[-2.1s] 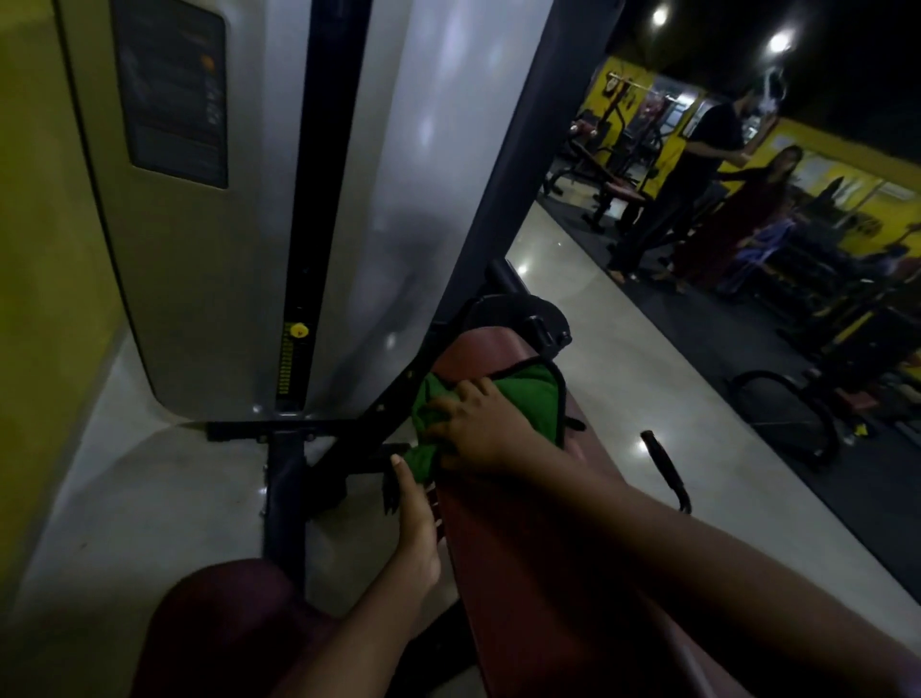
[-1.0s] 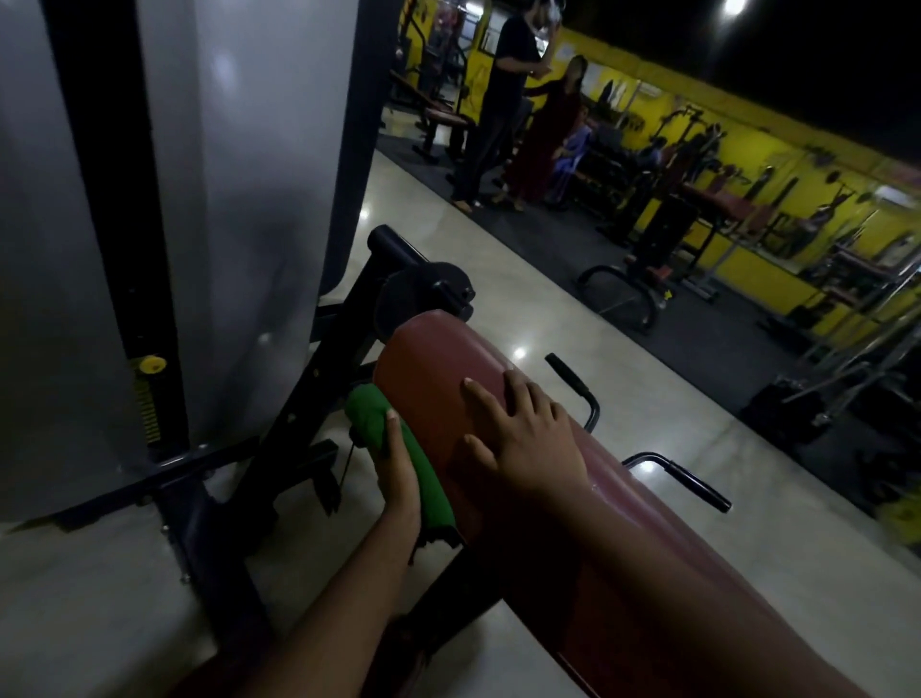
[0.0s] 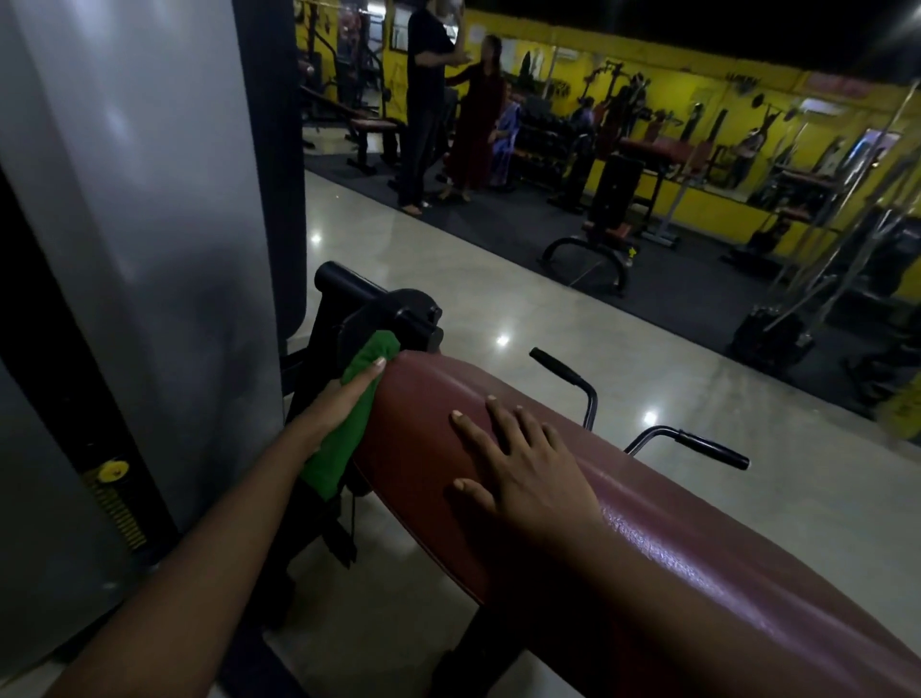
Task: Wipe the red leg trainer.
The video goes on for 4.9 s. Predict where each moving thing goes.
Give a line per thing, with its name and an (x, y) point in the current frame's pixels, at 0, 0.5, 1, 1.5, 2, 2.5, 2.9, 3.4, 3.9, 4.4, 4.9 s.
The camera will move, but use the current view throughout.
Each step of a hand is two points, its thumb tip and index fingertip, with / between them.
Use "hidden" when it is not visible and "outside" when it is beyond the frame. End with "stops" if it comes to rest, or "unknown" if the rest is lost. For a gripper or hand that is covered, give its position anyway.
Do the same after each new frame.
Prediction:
green cleaning cloth: (350, 413) (361, 432) (386, 568) outside outside outside outside outside outside outside outside
left hand: (386, 358)/(391, 384) (371, 375)/(362, 405) (375, 489)/(402, 507) (344, 680)/outside outside outside outside outside outside outside outside
right hand: (454, 474)/(459, 409) (455, 473)/(458, 404) (459, 482)/(456, 419) outside/(365, 677) outside outside outside outside outside outside/(411, 696) outside

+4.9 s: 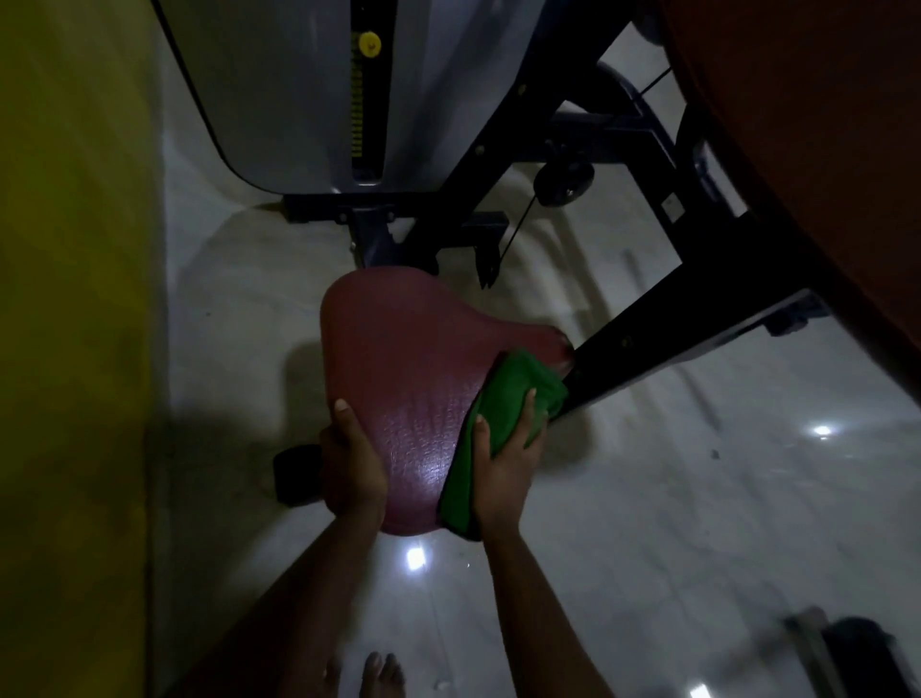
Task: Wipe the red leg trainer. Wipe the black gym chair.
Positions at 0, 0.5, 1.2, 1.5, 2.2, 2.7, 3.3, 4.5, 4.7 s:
green cleaning cloth: (497, 435) (482, 469) (380, 386) (355, 315) (495, 340) (406, 470) outside outside outside
left hand: (332, 405)/(339, 425) (329, 419)/(342, 422) (268, 404)/(329, 402) (321, 369)/(338, 382) (326, 364)/(337, 389) (305, 408)/(329, 420) (701, 609)/(665, 549) outside outside
right hand: (476, 417)/(529, 390) (465, 457)/(506, 414) (317, 437)/(314, 393) (301, 343)/(302, 317) (443, 335)/(467, 299) (364, 466)/(371, 413) outside outside outside

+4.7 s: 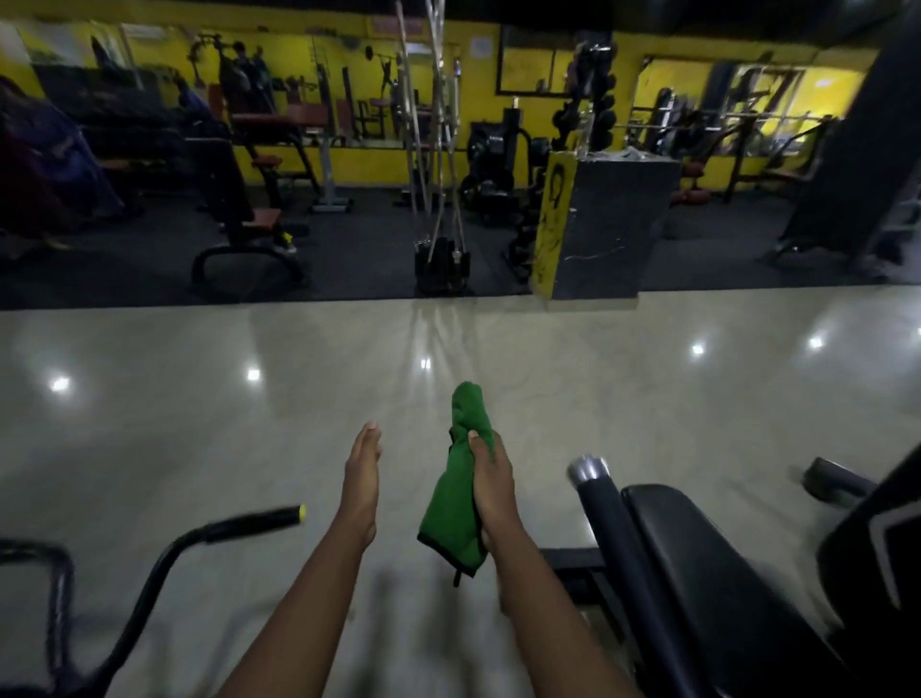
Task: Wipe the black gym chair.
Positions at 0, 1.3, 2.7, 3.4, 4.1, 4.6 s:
green cleaning cloth: (460, 485) (607, 237) (914, 211) outside outside outside
left hand: (375, 428)/(373, 421) (584, 201)/(586, 208) (902, 186)/(907, 191) outside outside outside
right hand: (470, 436)/(460, 434) (622, 217)/(618, 217) outside outside outside outside

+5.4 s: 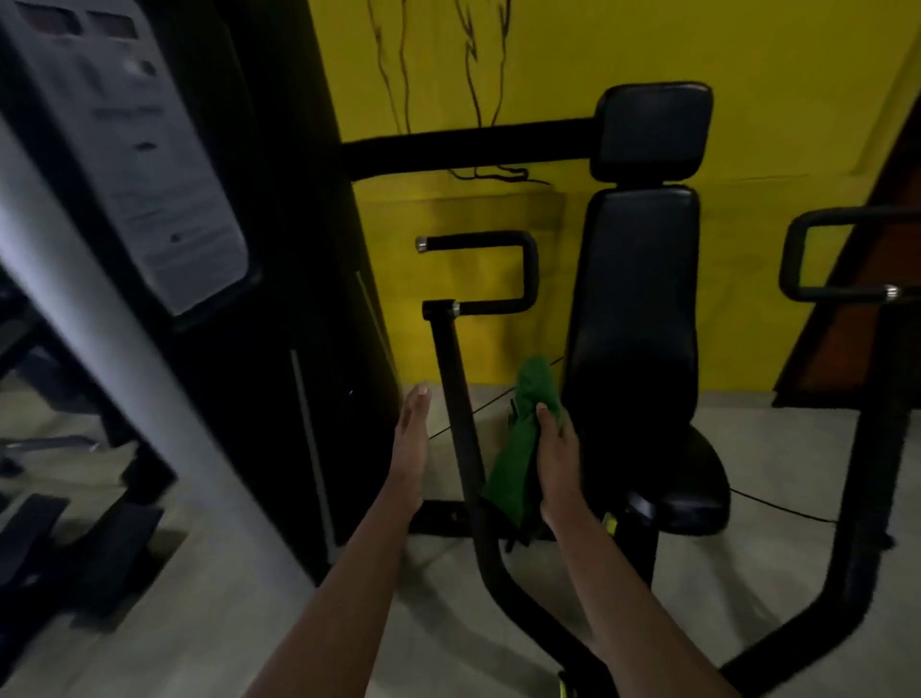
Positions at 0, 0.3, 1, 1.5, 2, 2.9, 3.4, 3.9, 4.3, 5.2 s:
green cleaning cloth: (522, 449) (542, 367) (619, 256) (624, 211) (626, 207) (632, 223) (653, 260) (666, 304) (628, 258) (663, 296)
left hand: (421, 392)/(423, 382) (478, 309)/(481, 306) (587, 205)/(584, 202) (600, 187)/(606, 203) (603, 187)/(604, 202) (597, 209)/(584, 208) (605, 222)/(587, 217) (598, 246)/(585, 237) (597, 249)/(581, 251) (597, 279)/(578, 281)
right hand: (540, 406)/(530, 404) (562, 331)/(558, 329) (639, 236)/(642, 239) (603, 216)/(615, 190) (607, 208)/(616, 189) (617, 213)/(641, 203) (657, 241)/(678, 244) (672, 290)/(688, 301) (610, 251)/(634, 242) (660, 282)/(687, 284)

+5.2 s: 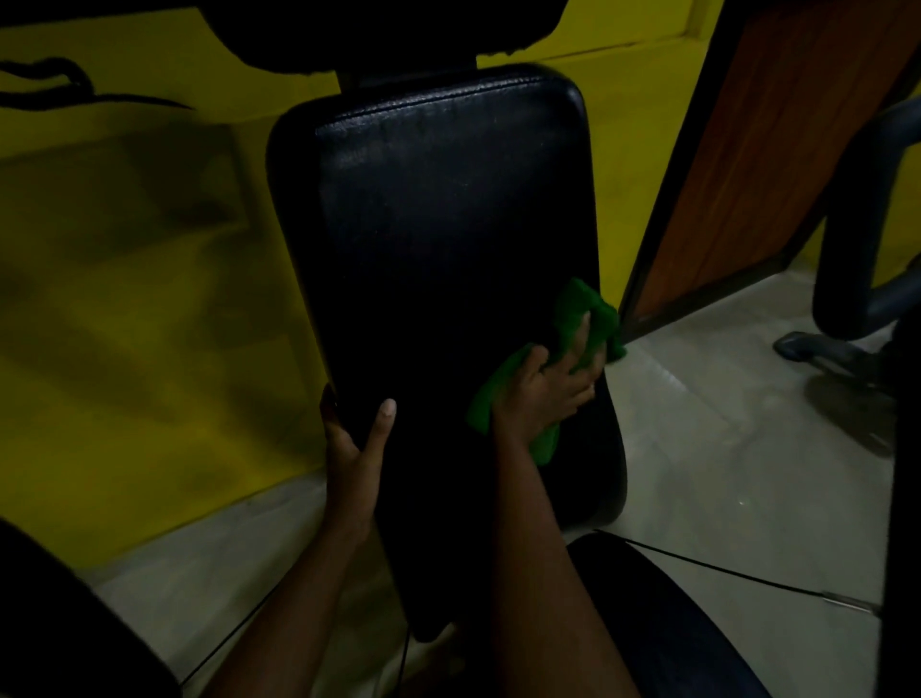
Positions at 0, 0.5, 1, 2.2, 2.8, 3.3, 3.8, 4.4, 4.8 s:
green cleaning cloth: (554, 367) (526, 451) (501, 525) hidden hidden (426, 599) (500, 414) (412, 150) (502, 138)

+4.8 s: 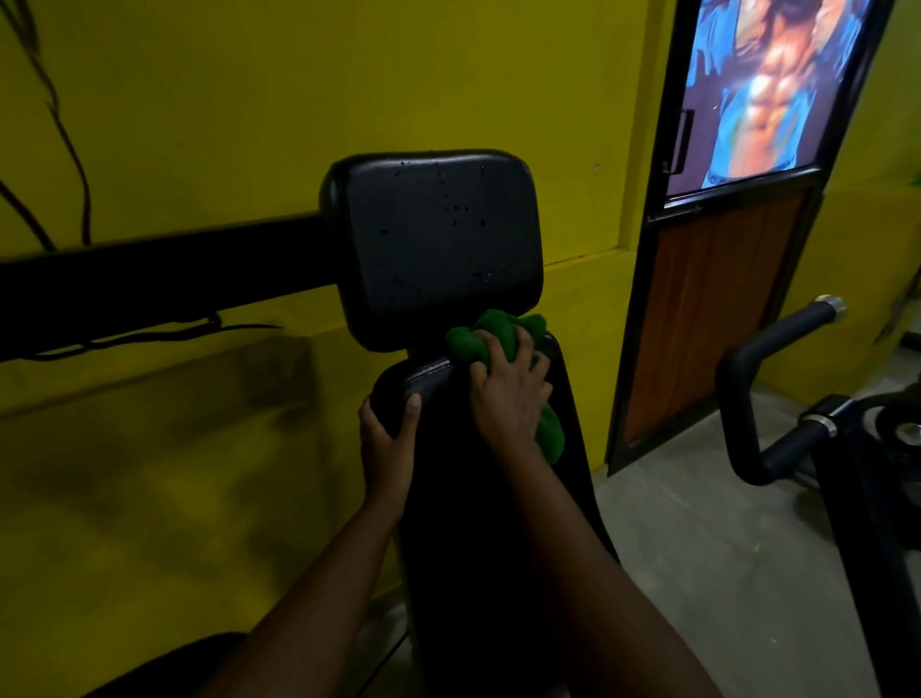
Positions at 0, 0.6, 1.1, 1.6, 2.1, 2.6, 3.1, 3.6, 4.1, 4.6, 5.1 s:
green cleaning cloth: (511, 374) (528, 361) (571, 459) (574, 458) (597, 515) (616, 591) (624, 601) (637, 644) (630, 602) outside (375, 633)
left hand: (411, 395)/(367, 389) (492, 442)/(504, 391) (486, 455)/(495, 399) (528, 494)/(544, 441) (542, 509)/(555, 456) (574, 589)/(586, 539) (576, 588)/(589, 540) (577, 591)/(591, 543) (612, 557)/(589, 526) (522, 604)/(557, 625) (348, 552)/(330, 560)
right hand: (477, 364)/(482, 330) (525, 341)/(537, 317) (572, 416)/(571, 409) (581, 421)/(572, 415) (597, 463)/(584, 452) (619, 545)/(604, 546) (624, 555)/(607, 549) (629, 586)/(616, 588) (643, 564)/(628, 554) (528, 620)/(513, 597) (487, 552)/(471, 526)

